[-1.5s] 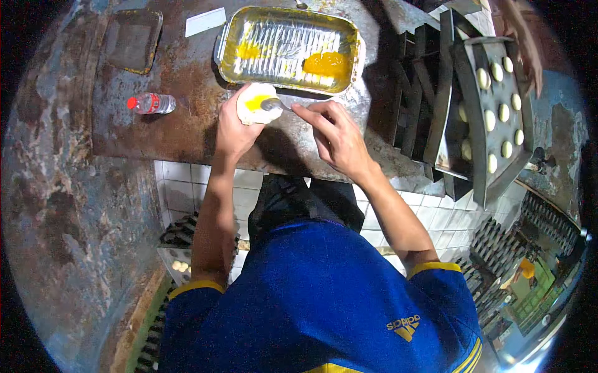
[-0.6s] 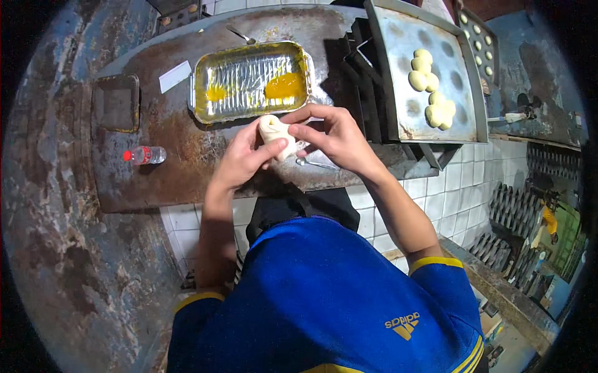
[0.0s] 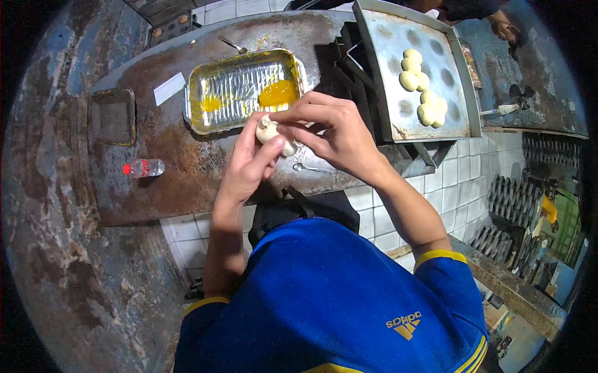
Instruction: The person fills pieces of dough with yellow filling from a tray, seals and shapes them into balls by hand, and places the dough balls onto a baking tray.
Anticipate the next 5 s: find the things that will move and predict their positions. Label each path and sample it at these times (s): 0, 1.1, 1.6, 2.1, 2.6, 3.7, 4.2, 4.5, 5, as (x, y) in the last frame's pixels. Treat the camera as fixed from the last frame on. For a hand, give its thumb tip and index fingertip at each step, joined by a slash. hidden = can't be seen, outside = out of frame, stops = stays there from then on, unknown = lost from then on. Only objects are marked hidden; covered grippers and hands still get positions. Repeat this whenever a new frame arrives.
pale dough ball: (275, 134) (429, 122) (429, 101) (405, 110) stops
pale dough ball: (437, 118) (437, 118) (437, 118) (437, 118) (437, 118) (450, 115) (367, 102) (323, 100) (257, 154)
left hand: (279, 137)/(279, 117) (457, 136)/(453, 107) (435, 104)/(428, 76) (414, 127)/(394, 92) (427, 120)/(419, 95) (449, 92)/(451, 107) (351, 69)/(357, 89) (273, 78)/(282, 81) (270, 166)/(258, 146)
right hand: (285, 140)/(278, 115) (422, 129)/(412, 106) (458, 135)/(450, 118) (409, 122)/(399, 101) (431, 100)/(420, 81) (452, 135)/(446, 114) (371, 76)/(364, 83) (326, 71)/(317, 87) (315, 171)/(317, 161)

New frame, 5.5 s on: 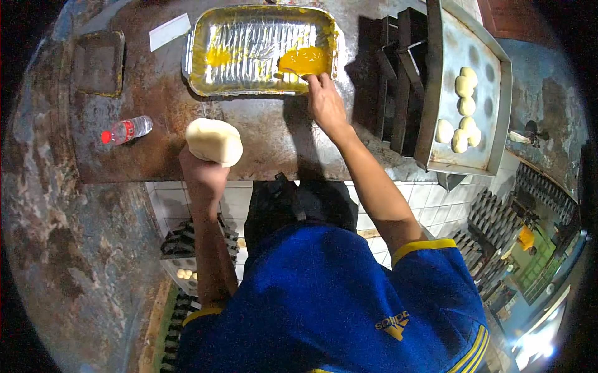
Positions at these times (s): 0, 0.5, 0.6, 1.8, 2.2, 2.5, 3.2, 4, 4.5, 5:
metal spoon: (304, 76) (291, 75) (289, 75) (236, 116) (312, 127) (317, 151) stops
pale dough ball: (214, 142) (202, 143) (202, 142) (229, 123) (233, 117) (280, 136) (294, 148) (296, 145) (302, 136) (376, 152)
left hand: (229, 153)/(205, 134) (215, 149)/(200, 132) (215, 149)/(200, 133) (246, 127)/(231, 115) (253, 123)/(238, 112) (296, 151)/(291, 136) (316, 160)/(310, 134) (288, 141)/(299, 118) (309, 148)/(317, 118) (386, 157)/(380, 121)
right hand: (314, 93)/(310, 81) (302, 84)/(298, 77) (302, 84)/(296, 77) (281, 125)/(260, 113) (324, 144)/(323, 135) (299, 181)/(301, 116) (308, 159)/(302, 121) (315, 172)/(319, 143) (320, 218)/(344, 124) (426, 186)/(426, 161)

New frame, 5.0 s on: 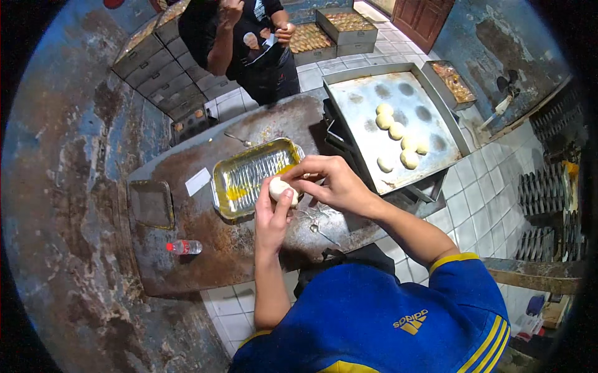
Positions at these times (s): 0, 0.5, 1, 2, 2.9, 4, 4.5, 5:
pale dough ball: (283, 191) (342, 161) (412, 142) (446, 141) (441, 139) stops
pale dough ball: (421, 146) (421, 146) (421, 146) (421, 146) (417, 146) (330, 174) (291, 207) (253, 232)
left hand: (286, 190)/(286, 179) (349, 154)/(342, 148) (447, 136)/(437, 119) (453, 143)/(445, 124) (419, 155)/(416, 140) (307, 155)/(326, 163) (313, 210)/(299, 188) (264, 238)/(254, 227)
right hand: (296, 187)/(289, 178) (366, 169)/(358, 154) (421, 147)/(414, 125) (454, 140)/(450, 127) (421, 155)/(415, 143) (330, 149)/(329, 157) (281, 187)/(286, 189) (327, 237)/(326, 229)

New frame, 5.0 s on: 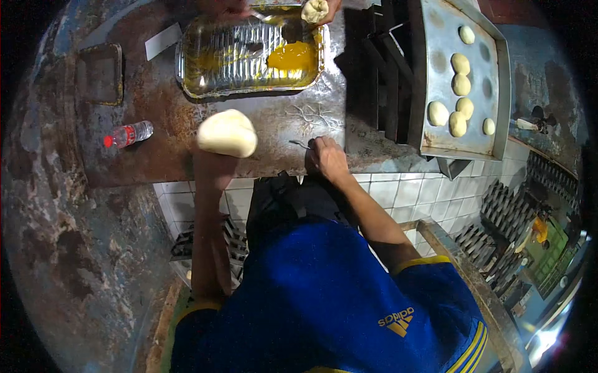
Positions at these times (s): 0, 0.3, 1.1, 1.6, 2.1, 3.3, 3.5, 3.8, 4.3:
metal spoon: (305, 145) (305, 91) (299, 74) (234, 111) (317, 140) (316, 156) stops
pale dough ball: (227, 133) (209, 131) (204, 130) (222, 116) (251, 116) (279, 131) (276, 125) (266, 126) (311, 136)
left hand: (242, 145)/(229, 125) (221, 142)/(212, 128) (218, 140)/(204, 124) (245, 118)/(232, 104) (268, 127)/(260, 110) (276, 123)/(287, 101) (274, 126)/(285, 105) (281, 133)/(283, 109) (286, 125)/(307, 122)
right hand: (315, 149)/(318, 139) (312, 93)/(309, 85) (305, 75)/(301, 71) (262, 120)/(250, 108) (316, 143)/(322, 133) (283, 167)/(279, 116) (296, 141)/(293, 117) (301, 144)/(299, 95) (320, 143)/(309, 123)

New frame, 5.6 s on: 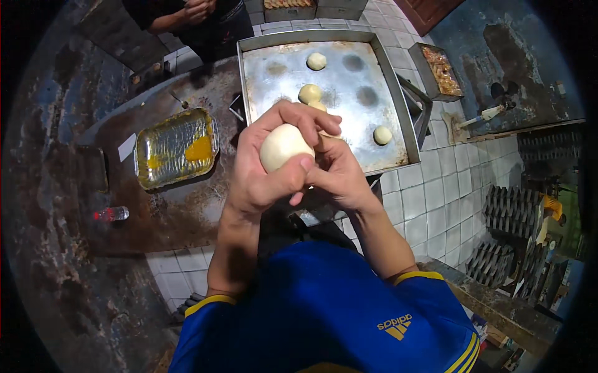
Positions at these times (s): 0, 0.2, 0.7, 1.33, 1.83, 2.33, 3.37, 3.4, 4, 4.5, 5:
metal spoon: (229, 224) (229, 224) (229, 224) (229, 224) (229, 224) (229, 224) (229, 224) (229, 224) (229, 224) (223, 215) (217, 207)
pale dough ball: (285, 149) (322, 161) (281, 136) (381, 90) (374, 92) (368, 94) stops
pale dough ball: (324, 153) (324, 153) (324, 153) (324, 153) (324, 153) (286, 156) (179, 171) (169, 177) (139, 185) (173, 207) (157, 228)
left hand: (308, 163)/(313, 136) (354, 174)/(355, 139) (327, 129)/(303, 92) (382, 106)/(380, 68) (299, 120)/(280, 95) (333, 117)/(342, 121) (147, 147)/(166, 149) (139, 153)/(156, 157) (121, 171)/(126, 176) (181, 211)/(179, 193) (160, 228)/(156, 223)
right hand: (301, 172)/(282, 145) (328, 163)/(325, 124) (342, 171)/(331, 147) (383, 93)/(381, 82) (360, 92)/(364, 76) (328, 162)/(329, 157) (169, 153)/(177, 158) (162, 157)/(170, 162) (130, 161)/(137, 170) (155, 189)/(167, 182) (228, 212)/(226, 206)

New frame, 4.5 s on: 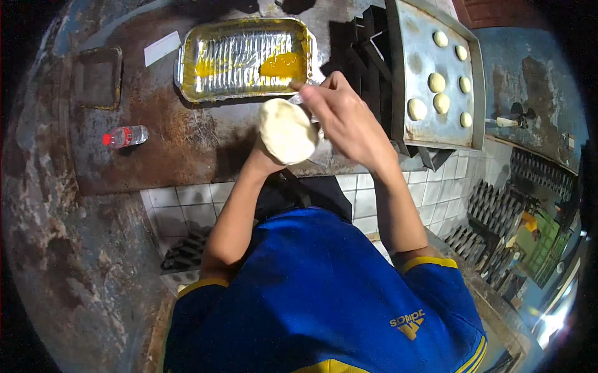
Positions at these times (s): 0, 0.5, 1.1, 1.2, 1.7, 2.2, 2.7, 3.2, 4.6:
metal spoon: (307, 147) (297, 137) (236, 44) (227, 62) (234, 54) (212, 97) (252, 109) hidden hidden
pale dough ball: (288, 131) (205, 152) (195, 164) (190, 170) (190, 159) (183, 138) (220, 113) (329, 144) (483, 173)
left hand: (309, 138)/(310, 115) (215, 155)/(208, 147) (208, 157)/(201, 166) (205, 163)/(199, 170) (199, 155)/(193, 160) (202, 133)/(196, 139) (243, 108)/(241, 102) (338, 146)/(337, 128) (451, 158)/(451, 139)
right hand: (306, 101)/(307, 96) (307, 145)/(305, 138) (244, 56)/(237, 50) (240, 71)/(234, 67) (247, 60)/(240, 57) (236, 96)/(228, 97) (285, 128)/(270, 113) (339, 180)/(329, 113) (464, 182)/(473, 157)

